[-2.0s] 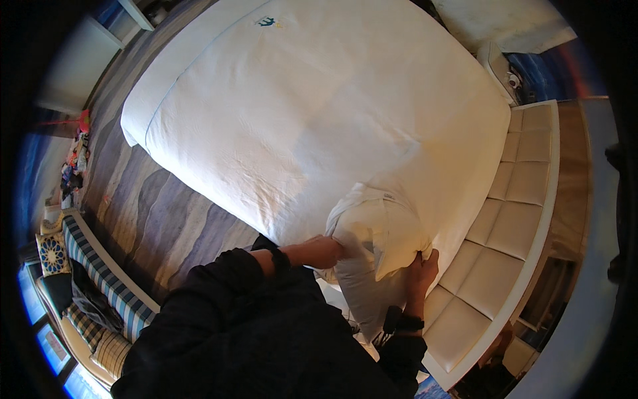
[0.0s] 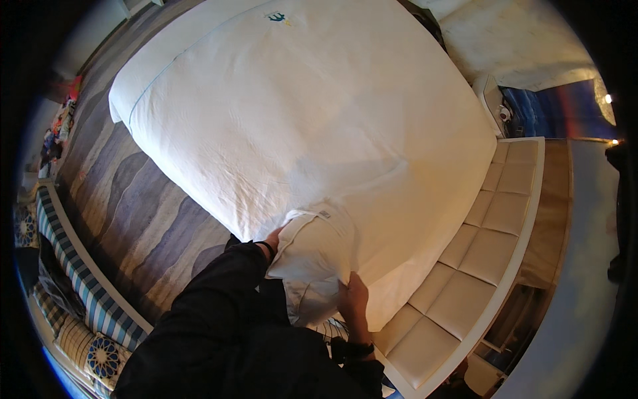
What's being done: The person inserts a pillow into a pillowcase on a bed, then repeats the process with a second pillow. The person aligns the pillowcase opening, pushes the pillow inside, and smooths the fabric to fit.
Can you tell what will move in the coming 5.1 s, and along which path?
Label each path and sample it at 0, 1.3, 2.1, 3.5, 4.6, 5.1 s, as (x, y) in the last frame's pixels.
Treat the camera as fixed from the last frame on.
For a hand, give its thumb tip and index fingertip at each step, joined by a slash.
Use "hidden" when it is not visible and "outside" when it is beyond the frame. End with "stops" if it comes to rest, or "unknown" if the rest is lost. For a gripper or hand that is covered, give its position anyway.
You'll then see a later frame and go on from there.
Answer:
white pillow in pillowcase: (344, 234) (332, 226) (348, 238) (353, 236) (337, 219) (330, 214)
left hand: (304, 245)/(312, 237) (263, 224)/(267, 221) (259, 223)/(260, 221) (293, 274)/(300, 266) (304, 254)/(302, 237) (284, 279)/(280, 268)
right hand: (341, 281)/(346, 277) (339, 273)/(341, 271) (384, 279)/(381, 283) (364, 265)/(365, 266) (283, 252)/(279, 230) (274, 222)/(275, 208)

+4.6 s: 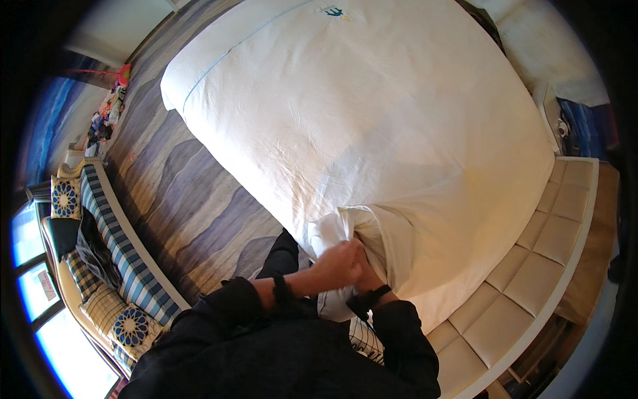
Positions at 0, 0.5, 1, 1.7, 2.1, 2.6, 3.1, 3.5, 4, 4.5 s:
white pillow in pillowcase: (394, 229) (386, 223) (392, 242) (395, 235) (397, 236) (391, 236) (402, 237) (400, 240) (406, 242) (385, 236)
left hand: (356, 262)/(356, 244) (331, 283)/(329, 271) (319, 297)/(324, 288) (331, 295)/(334, 291) (350, 279)/(347, 284) (347, 295)/(343, 298) (327, 255)/(337, 256) (343, 227)/(345, 225) (369, 201)/(373, 195) (308, 194)/(298, 189)
right hand: (334, 256)/(333, 234) (329, 224)/(331, 209) (348, 315)/(356, 308) (354, 261)/(352, 254) (328, 289)/(330, 280) (316, 281)/(316, 276) (330, 289)/(323, 284) (355, 304)/(356, 302) (390, 289)/(388, 292) (351, 302)/(348, 296)

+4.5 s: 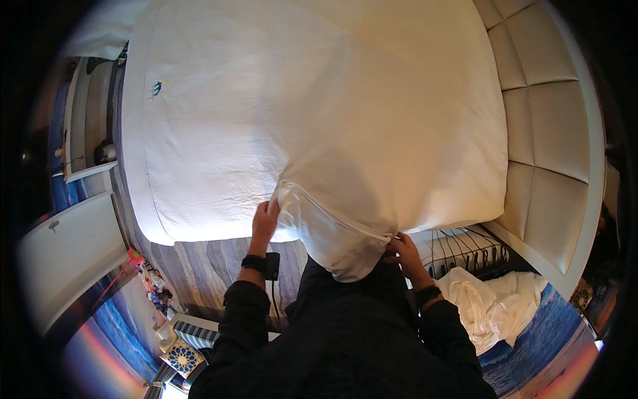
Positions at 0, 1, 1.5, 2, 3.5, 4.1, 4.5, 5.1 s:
white pillow in pillowcase: (364, 160) (360, 156) (348, 156) (350, 158) (359, 168) (353, 164) (355, 162) (360, 158)
left hand: (275, 201)/(271, 203) (271, 212)/(275, 219) (269, 221)/(268, 218) (261, 205)/(266, 209) (284, 223)/(274, 216) (289, 243)/(292, 240) (332, 246)/(335, 233) (330, 255)/(326, 237)
right hand: (392, 241)/(390, 235) (368, 234)/(376, 220) (338, 230)/(336, 219) (303, 234)/(295, 234) (315, 235)/(312, 227) (361, 212)/(367, 211) (367, 202)/(376, 204) (345, 267)/(341, 269)

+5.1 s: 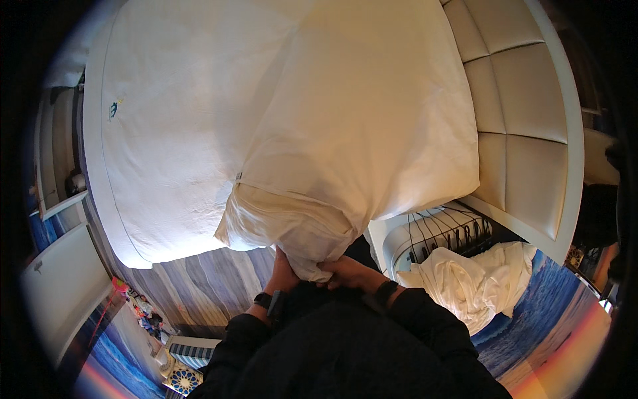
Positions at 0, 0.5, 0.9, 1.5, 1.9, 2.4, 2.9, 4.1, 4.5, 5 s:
white pillow in pillowcase: (319, 150) (312, 158) (308, 153) (308, 156) (310, 156) (310, 152) (301, 142) (306, 146) stops
left hand: (302, 255)/(295, 237) (315, 269)/(314, 254) (301, 248)/(306, 241) (299, 251)/(302, 249) (321, 272)/(326, 266) (320, 266)/(318, 254) (293, 255)/(301, 244) (324, 262)/(308, 242) (315, 277)/(313, 264) (307, 251)/(298, 238)
right hand: (319, 265)/(316, 267) (340, 269)/(340, 270) (331, 250)/(324, 249) (324, 262)/(319, 269) (332, 266)/(341, 284) (323, 270)/(331, 283) (311, 261)/(315, 253) (317, 262)/(323, 257) (324, 252)/(323, 245) (324, 242)/(330, 237)

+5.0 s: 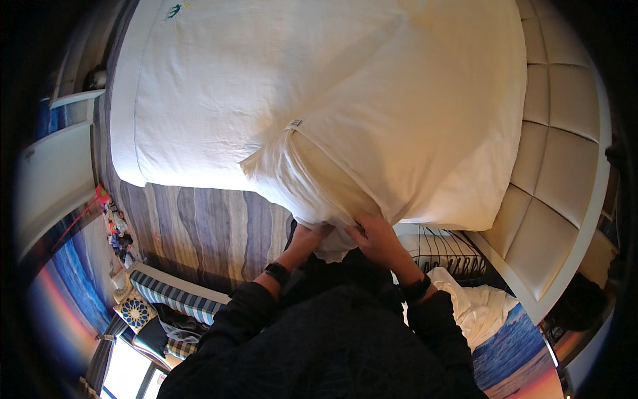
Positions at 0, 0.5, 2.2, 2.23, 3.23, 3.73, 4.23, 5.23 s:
white pillow in pillowcase: (374, 130) (378, 129) (375, 123) (376, 123) (347, 125) (349, 135) (352, 132) (345, 126)
left hand: (332, 225)/(324, 208) (314, 222)/(305, 207) (310, 227)/(305, 216) (311, 225)/(308, 213) (267, 161)/(274, 142) (334, 142)/(328, 111) (295, 136)/(280, 106) (245, 107)/(252, 116)
right hand: (357, 223)/(363, 220) (385, 190)/(388, 195) (460, 139)/(444, 134) (459, 137)/(444, 132) (416, 139)/(421, 124) (366, 148)/(382, 121) (408, 147)/(432, 129) (462, 183)/(454, 183)

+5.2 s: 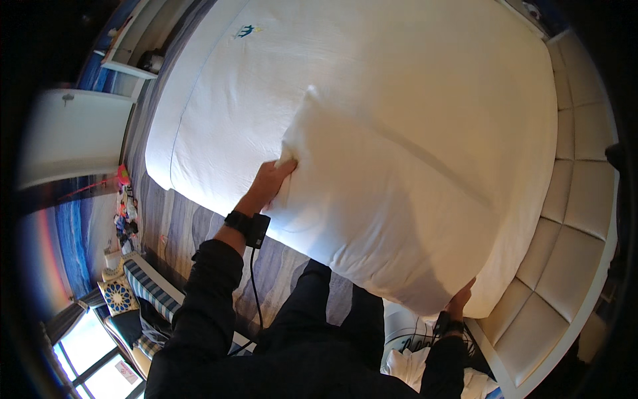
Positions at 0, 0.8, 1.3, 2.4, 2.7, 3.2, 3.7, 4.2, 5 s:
white pillow in pillowcase: (379, 204) (374, 202) (383, 202) (430, 190) (451, 174) (467, 159) (534, 71) stops
left hand: (294, 163)/(297, 172) (340, 253)/(335, 247) (322, 224)/(331, 221) (403, 172)/(403, 173) (457, 146)/(455, 149) (490, 134)/(489, 132) (516, 117)/(509, 115) (449, 133)/(450, 111) (440, 147)/(437, 126)
right hand: (471, 274)/(463, 272) (465, 285)/(451, 272) (460, 270)/(452, 263) (445, 295)/(442, 293) (446, 286)/(444, 286) (459, 269)/(461, 270) (539, 186)/(537, 181) (484, 214)/(480, 213) (544, 100)/(530, 105)

